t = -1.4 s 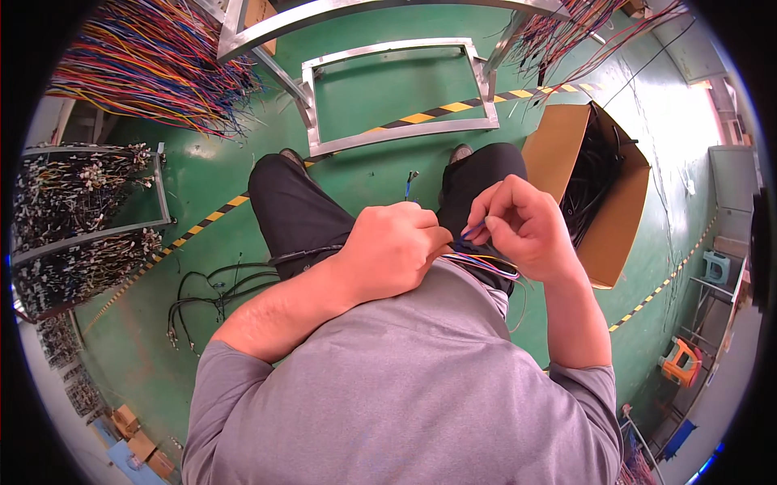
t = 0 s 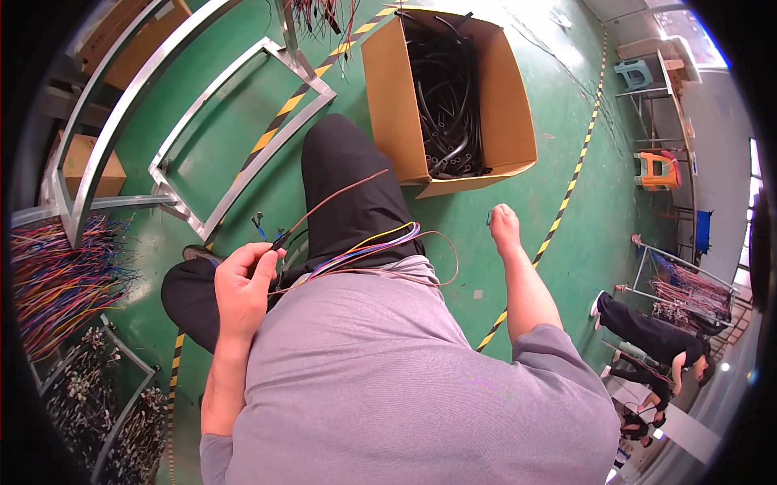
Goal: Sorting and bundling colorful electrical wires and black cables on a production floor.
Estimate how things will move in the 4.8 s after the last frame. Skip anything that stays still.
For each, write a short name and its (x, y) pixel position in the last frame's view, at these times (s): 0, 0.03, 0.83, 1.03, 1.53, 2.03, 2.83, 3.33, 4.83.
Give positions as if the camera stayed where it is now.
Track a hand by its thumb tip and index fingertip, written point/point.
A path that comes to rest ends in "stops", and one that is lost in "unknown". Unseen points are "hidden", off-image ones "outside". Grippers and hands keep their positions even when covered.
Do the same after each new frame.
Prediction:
black flexible sleeve tube: hidden hidden hidden hidden hidden hidden hidden (148, 293) (213, 309)
brown wire with black connector: (280, 240) (280, 240) (339, 194) (375, 183) hidden hidden hidden (287, 211) (369, 211)
left hand: (273, 254)/(279, 252) (273, 253)/(280, 251) (332, 204)/(342, 214) (360, 238)/(367, 218) (407, 319)/(457, 286) (597, 223)/(595, 223) outside (224, 250)/(202, 216) (154, 346)/(144, 353)
right hand: (494, 205)/(490, 215) (495, 205)/(492, 215) (377, 180)/(356, 169) (400, 120)/(383, 135) (487, 123)/(480, 124) (423, 112)/(424, 120) (468, 71)/(457, 57) (279, 248)/(267, 213) (366, 229)/(368, 218)

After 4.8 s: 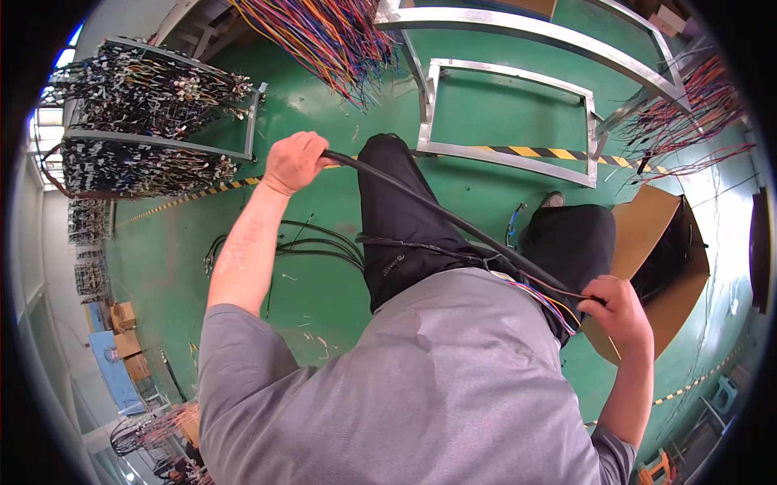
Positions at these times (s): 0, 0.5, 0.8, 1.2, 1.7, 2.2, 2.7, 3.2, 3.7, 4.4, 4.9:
black flexible sleeve tube: (447, 215) (457, 232) (445, 192) (403, 161) (421, 166) (432, 179) (430, 184) (434, 170) (446, 169) (442, 165) (433, 169)
brown wire with black connector: (595, 299) (611, 284) (584, 274) (548, 264) (621, 277) (643, 308) (648, 329) (639, 321) (590, 291) (574, 284) (570, 296)
left hand: (336, 158)/(320, 149) (321, 193)/(307, 191) (319, 183)/(313, 171) (501, 255)/(529, 231) (525, 219)/(560, 205) (551, 224)/(553, 215) (540, 211)/(536, 206) (544, 235)/(546, 221) (539, 260)/(558, 244) (532, 260)/(551, 250) (530, 266)/(550, 255)
right hand: (582, 306)/(589, 302) (607, 293)/(609, 284) (576, 284)/(574, 273) (536, 271)/(529, 265) (617, 284)/(617, 258) (640, 311)/(642, 292) (641, 331)/(651, 319) (637, 331)/(647, 311) (599, 302)/(607, 292) (589, 304)/(592, 297) (582, 306)/(582, 302)

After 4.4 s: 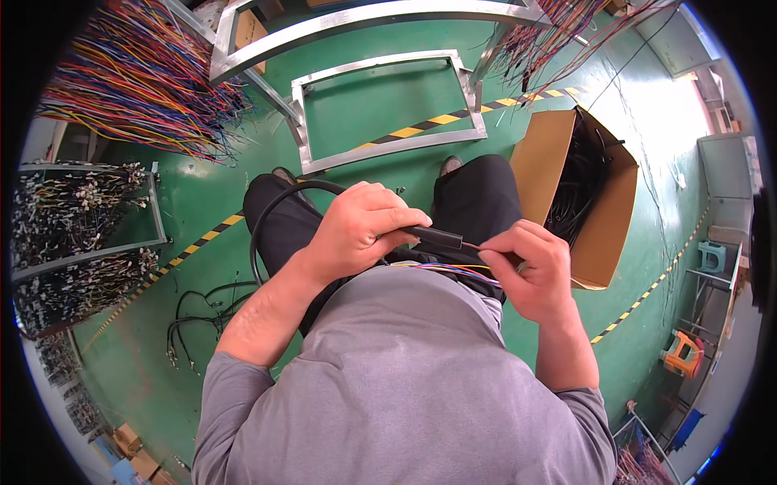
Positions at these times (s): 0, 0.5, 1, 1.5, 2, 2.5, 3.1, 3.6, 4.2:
black flexible sleeve tube: (287, 193) (281, 199) (277, 201) (265, 209) (274, 204) (286, 198) (300, 200) (279, 205) (259, 213)
brown wire with black connector: (464, 245) (465, 257) (470, 254) (484, 253) (472, 246) (464, 249) (453, 251) (463, 256) (484, 252)
left hand: (412, 240)/(424, 223) (413, 246)/(426, 228) (419, 245)/(429, 228) (430, 248)/(437, 232) (411, 245)/(422, 227) (412, 251)/(428, 230) (416, 248)/(421, 229) (418, 254)/(426, 230) (441, 253)/(448, 234)
right hand: (489, 257)/(488, 250) (483, 262)/(481, 258) (474, 261)/(477, 259) (494, 251)/(495, 249) (496, 252)/(498, 248) (477, 253)/(476, 247) (463, 253)/(470, 253) (471, 252)/(476, 255) (489, 258)/(489, 255)

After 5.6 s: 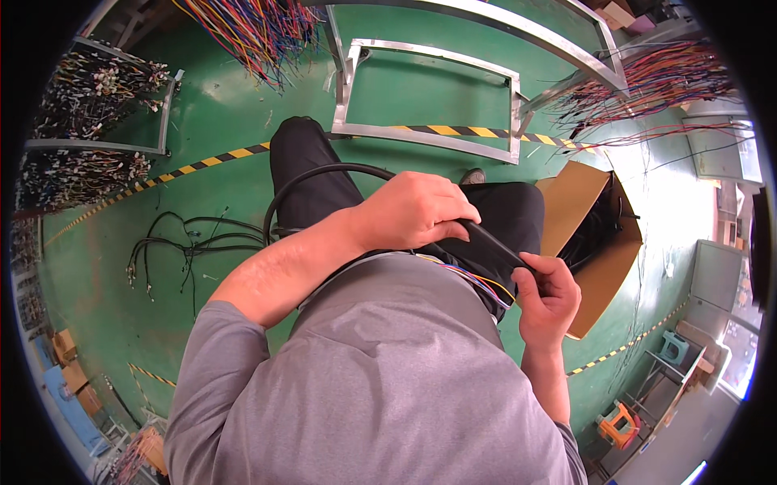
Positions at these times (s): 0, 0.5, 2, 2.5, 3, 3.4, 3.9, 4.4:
black flexible sleeve tube: (328, 169) (335, 171) (339, 176) (348, 167) (346, 171) (345, 170) (339, 170) (339, 171)
brown wire with black connector: (531, 270) (527, 268) (530, 269) (522, 258) (520, 258) (515, 266) (519, 273) (514, 276)
left hand: (460, 235)/(468, 216) (453, 234)/(464, 214) (461, 248)/(486, 225) (472, 240)/(490, 226) (472, 248)/(493, 233) (470, 249)/(491, 235) (468, 257)/(488, 243) (470, 256)/(491, 241)
right hand: (522, 269)/(527, 257) (520, 270)/(525, 261) (522, 273)/(526, 260) (544, 270)/(548, 269) (536, 263)/(541, 270) (526, 273)/(530, 278) (526, 276)/(526, 274) (517, 279)/(518, 285)

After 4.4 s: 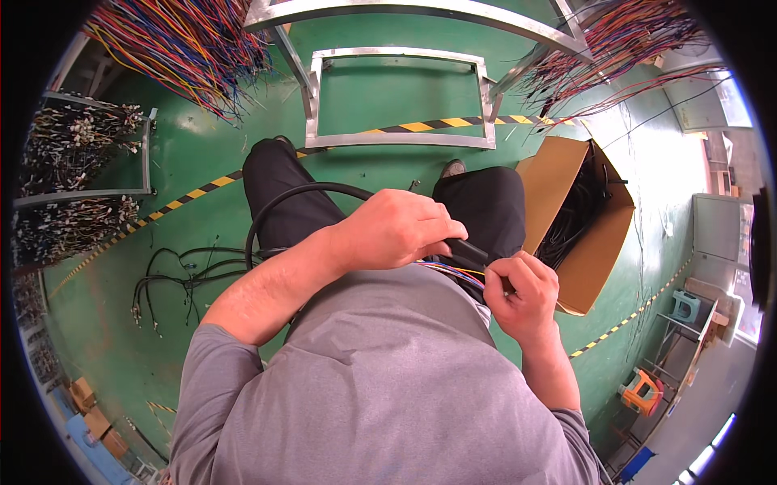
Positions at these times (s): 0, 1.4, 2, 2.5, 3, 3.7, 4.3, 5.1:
black flexible sleeve tube: (297, 189) (298, 185) (245, 237) (326, 157) (433, 80) (387, 196) (370, 174) (376, 166)
brown wire with black connector: (492, 264) (482, 255) (621, 130) (488, 209) (488, 209) (434, 200) (430, 179) (439, 215)
left hand: (442, 251)/(459, 233) (436, 244)/(454, 224) (282, 61)/(290, 59) unknown
right hand: (494, 267)/(495, 273) (490, 259)/(490, 259) (639, 228)/(633, 215) (394, 201)/(402, 138) (481, 186)/(461, 166) (437, 215)/(423, 221) (501, 241)/(475, 236) (531, 277)/(505, 270)

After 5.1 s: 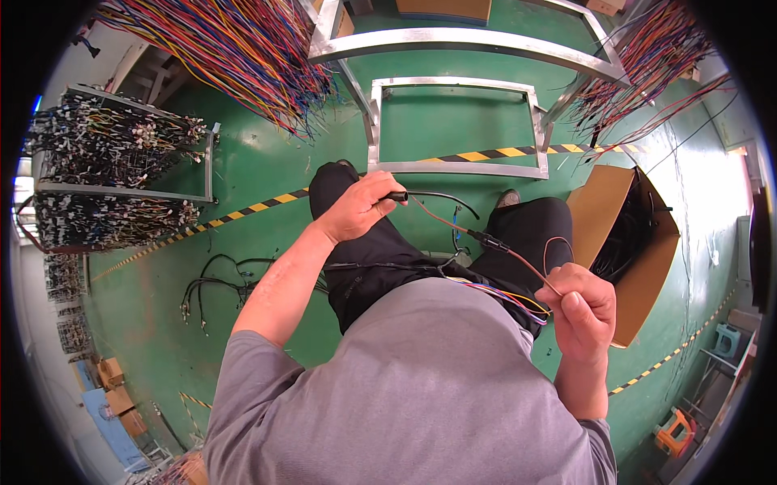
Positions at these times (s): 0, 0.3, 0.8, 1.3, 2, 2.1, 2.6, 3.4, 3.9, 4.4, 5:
black flexible sleeve tube: (435, 194) (438, 212) (444, 216) (450, 228) (459, 233) (461, 238) (464, 243) (466, 243) (449, 226) (452, 233) (453, 237)
brown wire with black connector: (488, 240) (484, 246) (492, 230) (483, 237) (470, 260) (468, 262) (471, 266) (474, 269) (473, 260) (475, 252) (473, 248)
left hand: (400, 204)/(400, 200) (404, 209)/(405, 204) (409, 217)/(410, 214) (417, 227)/(417, 217) (435, 262)/(443, 247) (441, 267)/(450, 252) (443, 267)/(451, 252) (451, 269)/(457, 254) (444, 266)/(452, 251) (441, 259)/(446, 243) (436, 249)/(441, 234)
right hand: (565, 297)/(543, 291) (562, 302)/(539, 297) (553, 264)/(536, 260) (540, 267)/(536, 260) (501, 274)/(500, 268) (493, 274)/(492, 267) (500, 274)/(504, 275) (482, 274)/(486, 269) (485, 271)/(485, 254) (491, 261)/(491, 249) (504, 256)/(508, 250)

